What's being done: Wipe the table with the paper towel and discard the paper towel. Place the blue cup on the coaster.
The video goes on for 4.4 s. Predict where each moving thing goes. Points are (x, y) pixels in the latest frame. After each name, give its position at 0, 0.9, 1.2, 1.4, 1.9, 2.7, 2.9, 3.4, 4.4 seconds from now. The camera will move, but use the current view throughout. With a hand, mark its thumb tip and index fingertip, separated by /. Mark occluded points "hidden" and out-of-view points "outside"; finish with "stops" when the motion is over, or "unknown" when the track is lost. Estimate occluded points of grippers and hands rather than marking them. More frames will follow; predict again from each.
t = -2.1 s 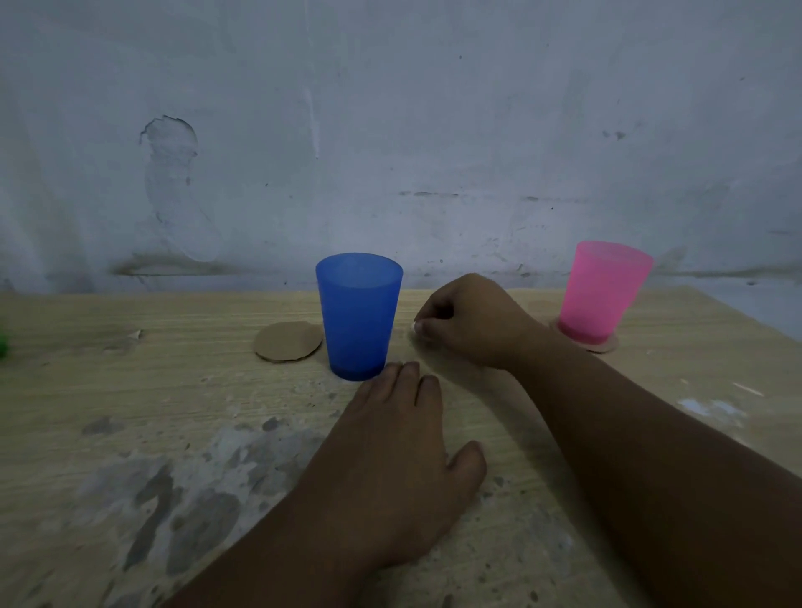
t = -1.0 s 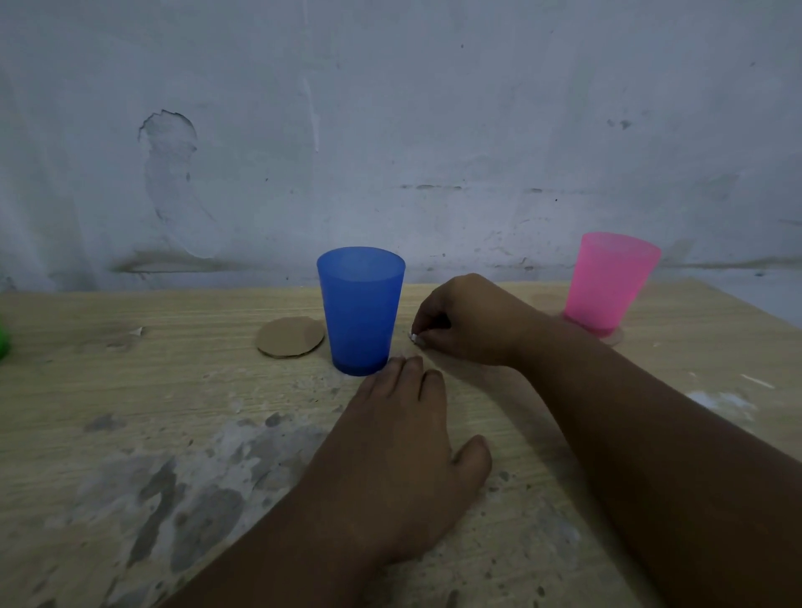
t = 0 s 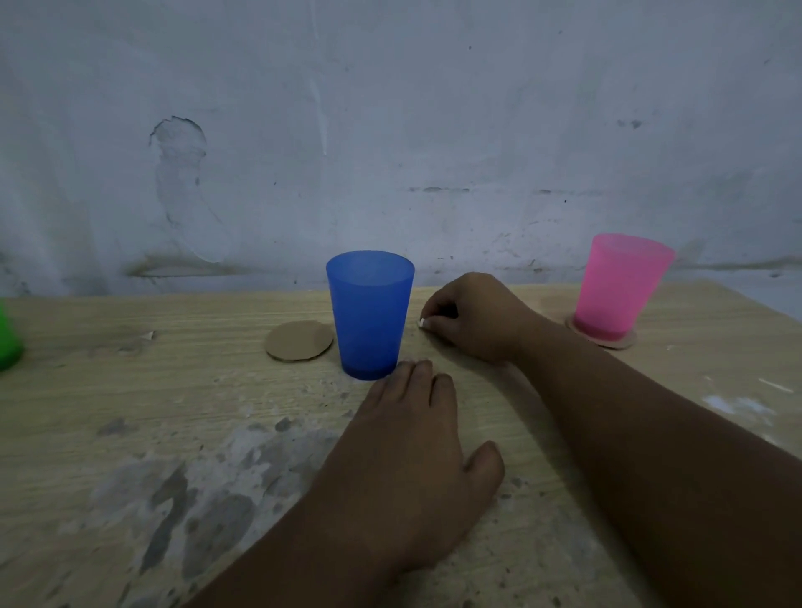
small crumpled white paper towel: (422, 322) outside hidden hidden hidden hidden hidden hidden hidden
blue plastic cup: (370, 315) (370, 315) (370, 315) (370, 315) (370, 315) (370, 315) (370, 312) (334, 283) (269, 297)
left hand: (499, 429)/(456, 348) outside unknown
right hand: (424, 320)/(420, 320) outside unknown

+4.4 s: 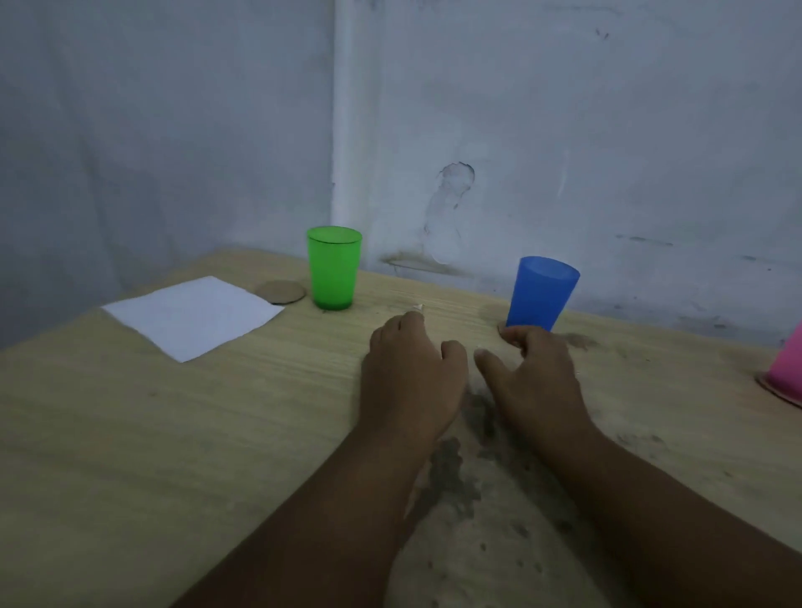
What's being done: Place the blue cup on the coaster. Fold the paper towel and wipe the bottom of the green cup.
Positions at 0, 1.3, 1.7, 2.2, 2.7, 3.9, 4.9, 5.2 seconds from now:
white paper towel sheet: (193, 316) (256, 325) (339, 374) (379, 372) (366, 357) (366, 353) (366, 318) (411, 305)
left hand: (446, 338)/(417, 311) (172, 322)/(147, 298) (244, 267)/(265, 286) (291, 280)/(328, 292) (348, 340)/(317, 297) (328, 338)/(318, 305) (320, 299)/(309, 291) (334, 261)/(297, 245)
right hand: (473, 347)/(497, 326) (269, 304)/(267, 305) (368, 330)/(355, 303) (403, 327)/(410, 300) (376, 311)/(374, 300) (385, 323)/(367, 298) (359, 315)/(351, 310) (408, 295)/(397, 297)

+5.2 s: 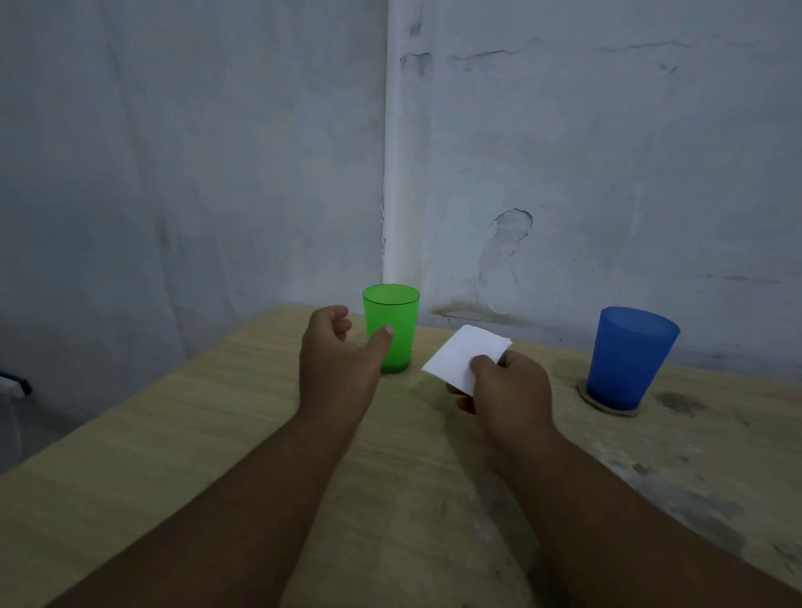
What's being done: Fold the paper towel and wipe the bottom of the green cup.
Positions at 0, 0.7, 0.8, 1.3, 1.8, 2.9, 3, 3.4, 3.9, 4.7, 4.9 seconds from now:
white paper towel sheet: (465, 359) (455, 354) (463, 354) (421, 372) (435, 363) (445, 353) (448, 352) (448, 366) (425, 389) (430, 374) (431, 371)
green plastic cup: (391, 326) (391, 324) (388, 313) (373, 330) (394, 325) (400, 316) (402, 315) (409, 315) (422, 317) (382, 316) (391, 320)
left hand: (388, 324)/(348, 307) (410, 331)/(375, 313) (407, 324)/(368, 305) (391, 348)/(355, 312) (419, 348)/(381, 308) (417, 328)/(394, 300) (421, 328)/(397, 299) (420, 328)/(397, 295) (441, 338)/(413, 296) (400, 333)/(377, 298) (411, 341)/(381, 301)
right hand: (473, 360)/(460, 363) (467, 355)/(463, 360) (477, 357)/(470, 362) (428, 390)/(408, 364) (439, 357)/(418, 355) (444, 358)/(420, 349) (437, 363)/(418, 350) (431, 356)/(418, 353) (416, 375)/(408, 365) (429, 385)/(413, 380) (432, 368)/(415, 367)

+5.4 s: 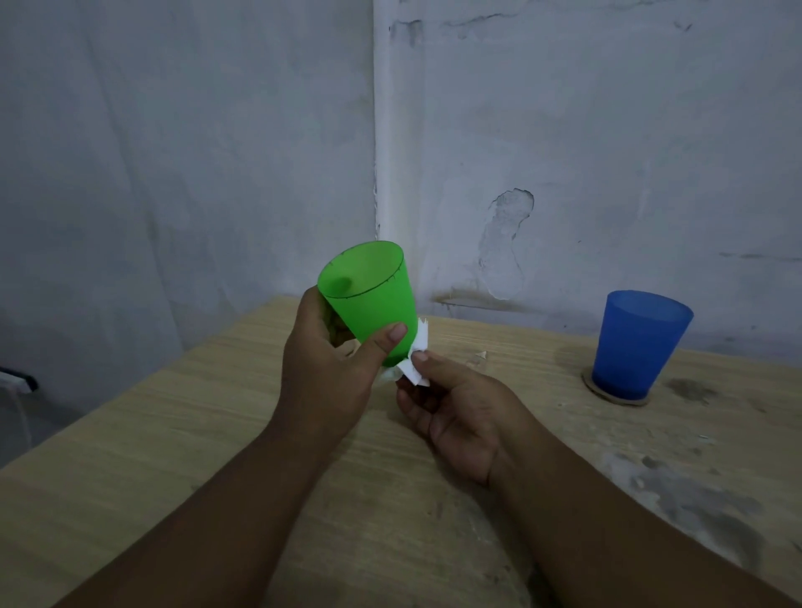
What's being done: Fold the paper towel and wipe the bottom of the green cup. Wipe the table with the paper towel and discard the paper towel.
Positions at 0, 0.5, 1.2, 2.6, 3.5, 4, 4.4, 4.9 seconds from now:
white paper towel sheet: (415, 357) (403, 364) (396, 367) (434, 350) (384, 338) (381, 336) (392, 341) (402, 351)
green plastic cup: (372, 302) (369, 303) (362, 307) (254, 345) stops
left hand: (404, 327)/(361, 286) (398, 322)/(355, 292) (395, 323)/(347, 292) (310, 373)/(279, 342) (385, 448)/(357, 372) stops
right hand: (407, 360)/(400, 357) (396, 367)/(390, 364) (386, 373)/(374, 359) (445, 348)/(429, 339) (394, 337)/(391, 343) (386, 332)/(377, 332) (399, 328)/(392, 334) (411, 349)/(410, 357)

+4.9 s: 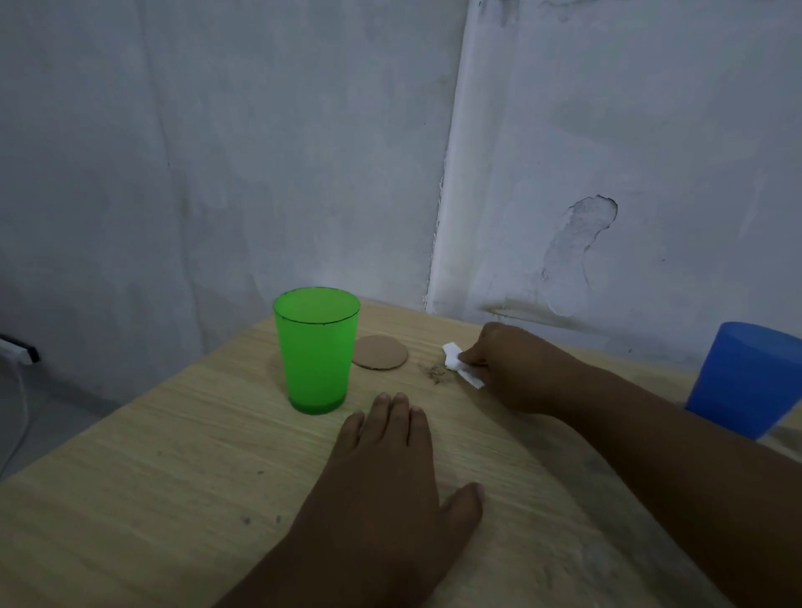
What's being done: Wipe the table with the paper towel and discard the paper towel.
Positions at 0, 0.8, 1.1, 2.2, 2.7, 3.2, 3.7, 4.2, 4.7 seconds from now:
white paper towel sheet: (460, 365) (450, 362) (445, 372) (439, 365) (467, 349) (459, 367) (456, 366) (421, 363) (433, 358)
left hand: (477, 492)/(422, 390) (479, 481)/(422, 389) (475, 474)/(418, 385) (477, 473)/(420, 385) (477, 473)/(420, 385) (479, 479)/(421, 387) stops
right hand: (472, 364)/(467, 371) (472, 367)/(468, 367) (467, 377)/(460, 376) (454, 363)/(433, 364) (478, 353)/(471, 359) (471, 356)/(480, 366) (461, 366)/(461, 374) (431, 361)/(418, 360) (442, 354)/(429, 353)

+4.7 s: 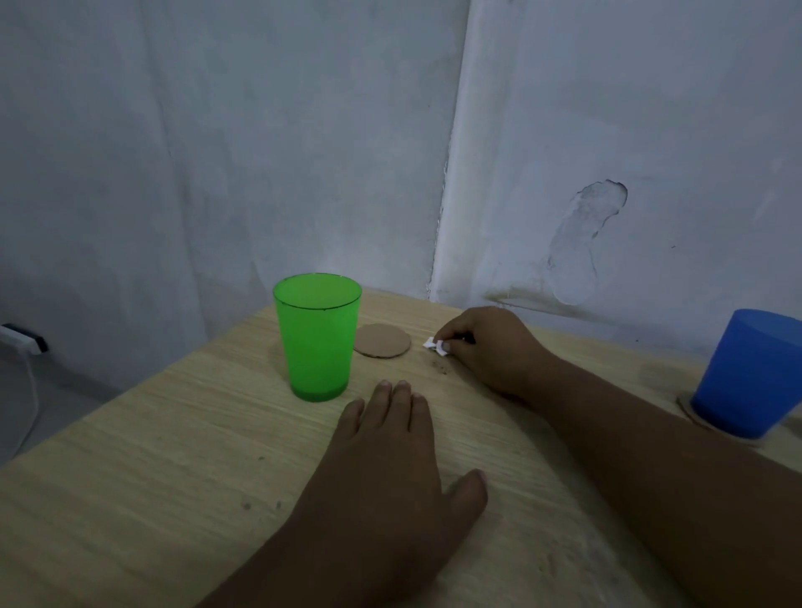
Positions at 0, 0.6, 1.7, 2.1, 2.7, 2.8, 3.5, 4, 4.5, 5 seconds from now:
white paper towel sheet: (436, 346) (449, 341) (444, 336) (446, 371) (437, 356) (445, 344) (440, 356) (441, 355) (428, 360) (441, 365)
right hand: (445, 342)/(432, 341) (461, 339)/(445, 340) (450, 332)/(437, 327) (451, 366)/(439, 370) (443, 355)/(440, 358) (451, 341)/(447, 344) (451, 341)/(437, 343) (450, 356)/(445, 360) (439, 357)/(424, 359) (446, 362)/(432, 358)

